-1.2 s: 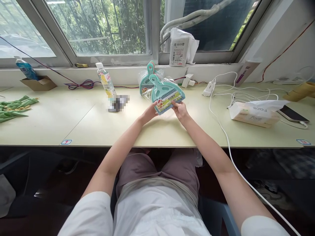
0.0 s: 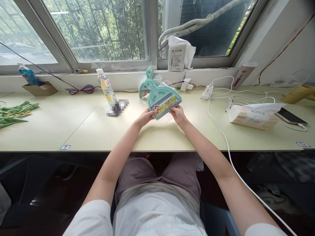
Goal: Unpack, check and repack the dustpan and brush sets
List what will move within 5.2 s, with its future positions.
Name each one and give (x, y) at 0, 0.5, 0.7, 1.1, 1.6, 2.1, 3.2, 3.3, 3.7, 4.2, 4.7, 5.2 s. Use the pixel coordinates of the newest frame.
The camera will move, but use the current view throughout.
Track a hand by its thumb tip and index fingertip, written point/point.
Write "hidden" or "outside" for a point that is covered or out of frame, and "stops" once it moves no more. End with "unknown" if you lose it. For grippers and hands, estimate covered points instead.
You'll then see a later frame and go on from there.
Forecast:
teal dustpan and brush set in plastic bag: (163, 100) (163, 100) (163, 100) (162, 101) (153, 98) (156, 101) (160, 104) (159, 105) (161, 104) (164, 100) (162, 98) (161, 100)
left hand: (158, 111)/(159, 108) (158, 111)/(158, 107) (158, 111)/(160, 107) (157, 110)/(160, 107) (149, 107)/(152, 104) (150, 110)/(153, 107) (155, 114)/(160, 112) (154, 115)/(160, 112) (155, 113)/(155, 107) (160, 112)/(160, 108) (153, 105)/(152, 99) (150, 107)/(149, 106)
right hand: (168, 105)/(170, 103) (168, 105)/(170, 103) (169, 105)/(169, 103) (168, 104)/(169, 103) (178, 103)/(177, 98) (172, 102)/(170, 100) (173, 102)/(171, 101) (173, 102)/(171, 100) (170, 104)/(171, 103) (175, 103)/(177, 102) (171, 102)/(174, 101) (166, 108)/(171, 101)

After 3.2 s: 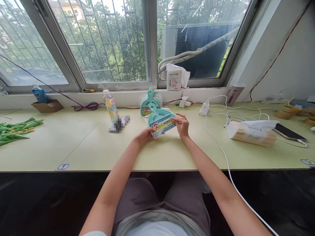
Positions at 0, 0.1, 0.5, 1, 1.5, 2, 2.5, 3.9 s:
teal dustpan and brush set in plastic bag: (161, 121) (161, 121) (162, 121) (165, 117) (163, 115) (162, 116) (160, 118) (150, 108)
left hand: (156, 131)/(161, 128) (156, 131)/(161, 128) (157, 129)/(157, 123) (161, 129)/(161, 125) (155, 122)/(153, 117) (152, 124)/(151, 122) (151, 125)/(149, 126) (146, 123)/(142, 115)
right hand: (174, 119)/(171, 118) (173, 119)/(172, 117) (171, 121)/(172, 119) (175, 119)/(177, 119) (172, 119)/(175, 118) (167, 124)/(172, 118) (168, 124)/(169, 124) (156, 118)/(158, 111)

